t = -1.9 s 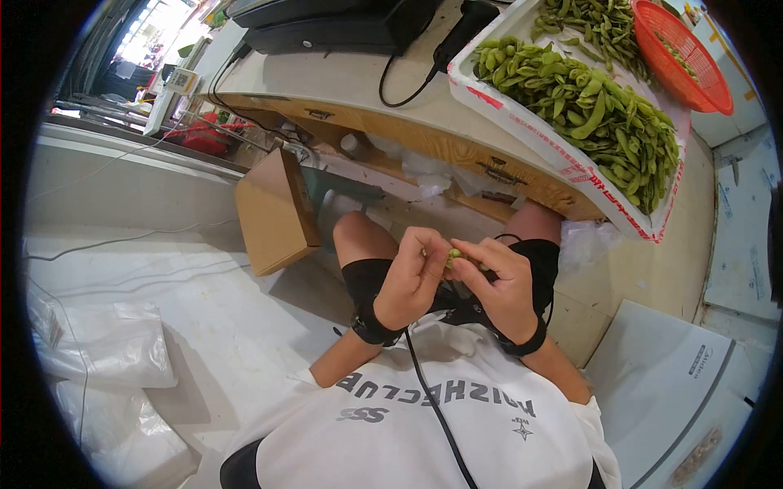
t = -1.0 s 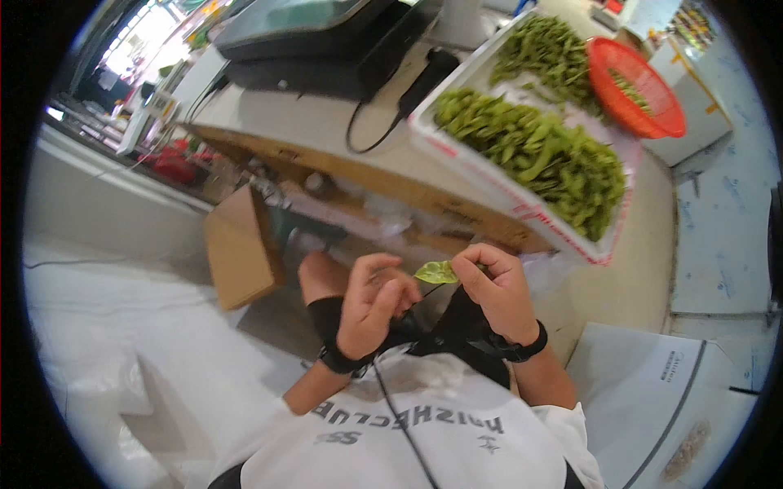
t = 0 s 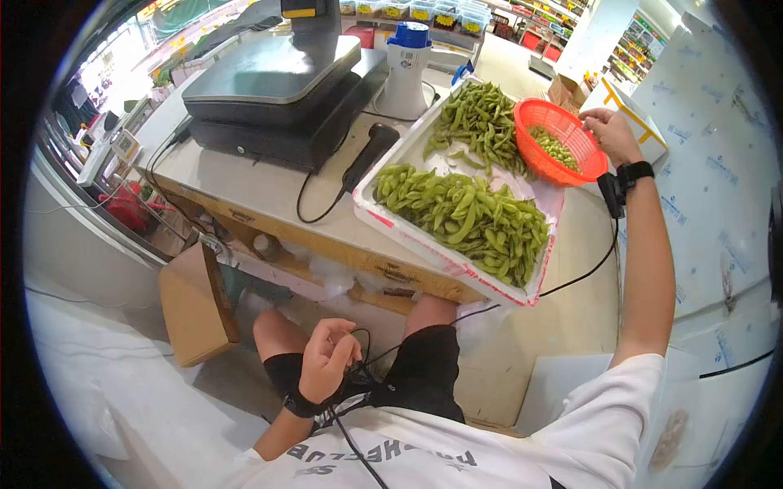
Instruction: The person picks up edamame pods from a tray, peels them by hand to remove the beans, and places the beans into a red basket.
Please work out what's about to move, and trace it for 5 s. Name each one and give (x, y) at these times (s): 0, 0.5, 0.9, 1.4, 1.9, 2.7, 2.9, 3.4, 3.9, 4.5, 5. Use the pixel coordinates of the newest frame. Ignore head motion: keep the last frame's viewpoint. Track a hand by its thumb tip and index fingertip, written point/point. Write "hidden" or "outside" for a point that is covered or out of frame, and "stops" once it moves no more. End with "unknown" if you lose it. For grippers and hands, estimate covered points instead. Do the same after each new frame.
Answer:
left hand: (350, 340)/(351, 327) (350, 336)/(350, 324) (339, 337)/(339, 327) stops
right hand: (585, 119)/(581, 119) (506, 125)/(501, 107) (477, 157)/(481, 136) (472, 163)/(472, 155) (464, 165)/(461, 153) (455, 146)/(456, 144) (467, 158)/(472, 154) (468, 159)/(483, 159) (487, 157)/(496, 149) (473, 164)/(497, 160) (475, 127)/(484, 142)

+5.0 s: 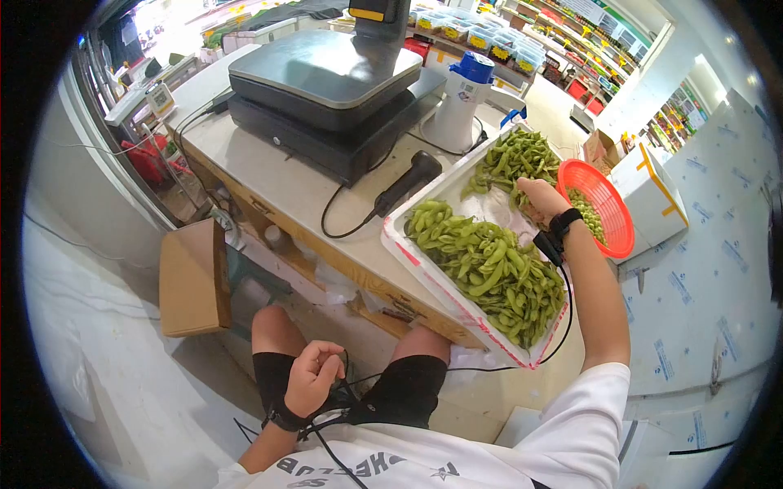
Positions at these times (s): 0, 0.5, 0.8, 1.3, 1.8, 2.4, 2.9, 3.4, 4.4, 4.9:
handful of edamame pods: hidden hidden hidden (476, 186) (493, 169) (541, 177) (537, 169) (504, 368) (367, 411) (362, 389)
left hand: (334, 359)/(339, 352) (338, 358)/(341, 353) (342, 356)/(346, 351) (340, 355)/(343, 349) (333, 358)/(337, 353) (332, 372)/(337, 367) (326, 378)/(331, 373) (377, 399)/(389, 387) (328, 392)/(334, 389) (338, 377)/(345, 371)
right hand: (519, 180)/(524, 197) (539, 166)/(536, 168) (493, 177)/(490, 165) (477, 196)/(477, 179) (499, 175)/(501, 163) (539, 162)/(536, 157) (541, 153)/(541, 149) (512, 367)/(512, 349) (362, 394)/(359, 399) (350, 388)/(350, 387)

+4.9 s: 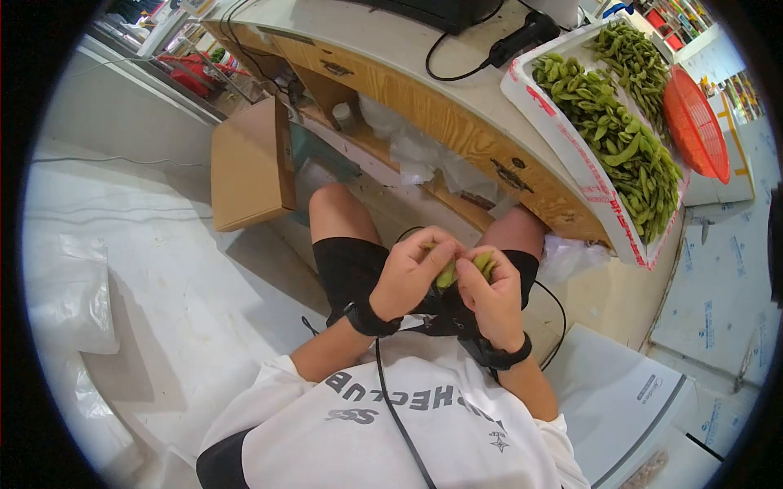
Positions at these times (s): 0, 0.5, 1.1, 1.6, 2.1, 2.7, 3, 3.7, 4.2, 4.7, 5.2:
handful of edamame pods: (480, 265) (419, 240) (433, 253) (439, 259) (432, 254) (428, 263) (422, 266) (396, 292) (399, 291) (400, 292) (392, 273)
green edamame pod: hidden hidden hidden hidden (445, 273) (455, 266) (459, 283) (439, 276) (440, 278) (437, 277) (432, 265)
left hand: (447, 248)/(454, 242) (416, 213)/(460, 220) (418, 217)/(461, 230) (420, 222)/(465, 237) (429, 225)/(445, 245) (432, 237)/(441, 254) (446, 276)/(444, 277) (426, 290)/(428, 285) (428, 292)/(425, 283) (424, 290)/(426, 281) (418, 267)/(420, 275)
right hand: (465, 263)/(463, 262) (418, 255)/(427, 227) (456, 247)/(462, 229) (453, 263)/(465, 255) (455, 260)/(468, 258) (470, 245)/(479, 244) (465, 264)/(473, 258) (444, 292)/(439, 290) (441, 284)/(440, 286) (439, 287)/(438, 288) (441, 279)/(445, 273)

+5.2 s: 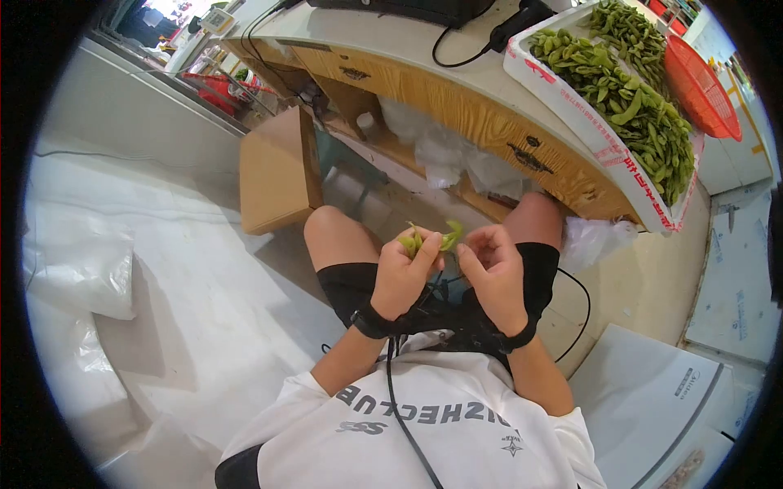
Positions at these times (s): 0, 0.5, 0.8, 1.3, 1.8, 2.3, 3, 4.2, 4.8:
handful of edamame pods: (411, 244) (428, 223) (434, 215) (444, 222) (440, 239) (421, 221) (447, 241) (435, 214) (434, 219)
green edamame pod: (451, 236) (462, 207) (463, 210) (466, 208) (489, 210) (696, 111) hidden hidden hidden
left hand: (436, 237)/(440, 247) (457, 215)/(454, 227) (462, 212)/(455, 226) (464, 212)/(454, 215) (475, 217)/(474, 215) (454, 217)/(459, 219) (475, 246)/(480, 241) (470, 214)/(465, 212) (467, 221)/(460, 221)
right hand: (461, 249)/(465, 244) (466, 230)/(474, 214) (468, 229)/(479, 220) (483, 208)/(480, 211) (501, 205)/(492, 215) (687, 116)/(703, 128) (497, 239)/(502, 219) (484, 222)/(477, 220) (474, 222)/(475, 221)

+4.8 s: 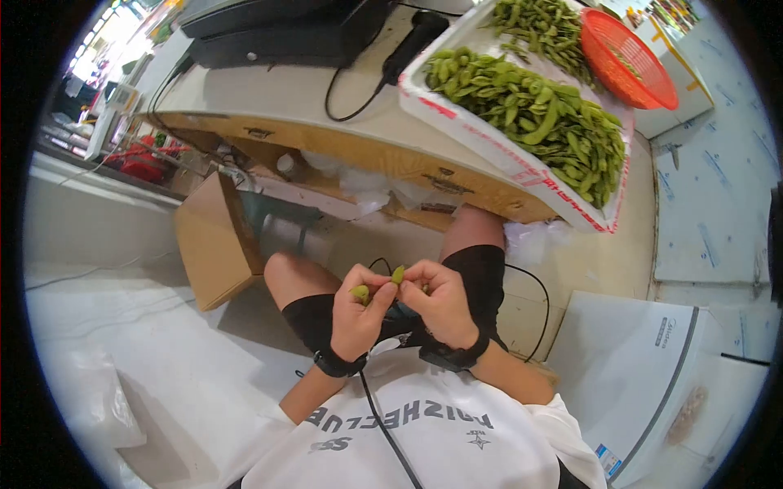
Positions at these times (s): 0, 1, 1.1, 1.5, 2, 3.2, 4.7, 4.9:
green edamame pod: (398, 275) (400, 279) (400, 275) (397, 274) (404, 259) (518, 141) hidden hidden
green edamame pod: hidden hidden hidden hidden hidden hidden (417, 290) (410, 264)
left hand: (391, 287)/(385, 287) (390, 284)/(389, 281) (392, 282)/(389, 279) (386, 280)/(384, 276) (388, 273)/(390, 263) (394, 282)/(401, 270) (398, 294)/(406, 286) (390, 282)/(394, 271)
right hand: (399, 285)/(399, 282) (402, 286)/(405, 287) (400, 281)/(403, 284) (404, 275)/(398, 281) (399, 269)/(388, 281) (516, 114)/(531, 123) (418, 278)/(430, 276) (426, 268)/(421, 262)

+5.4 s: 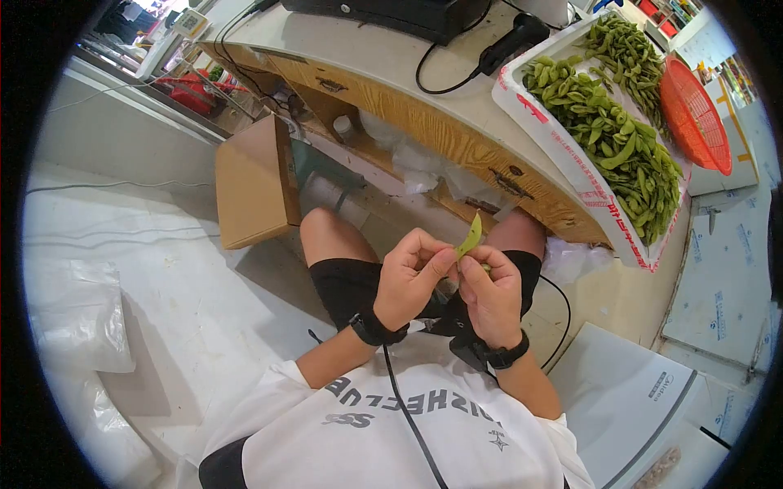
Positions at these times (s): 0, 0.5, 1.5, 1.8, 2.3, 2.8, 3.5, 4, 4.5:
green edamame pod: (471, 237) (473, 242) (467, 244) (457, 247) (461, 244) (460, 256) (463, 264) (469, 248) (467, 261)
right hand: (467, 260)/(462, 256) (470, 256)/(471, 257) (456, 255)/(451, 253) (461, 255)/(457, 257) (461, 254)/(459, 264) (465, 250)/(463, 255) (473, 255)/(460, 268) (469, 250)/(457, 255) (480, 241)/(461, 254)

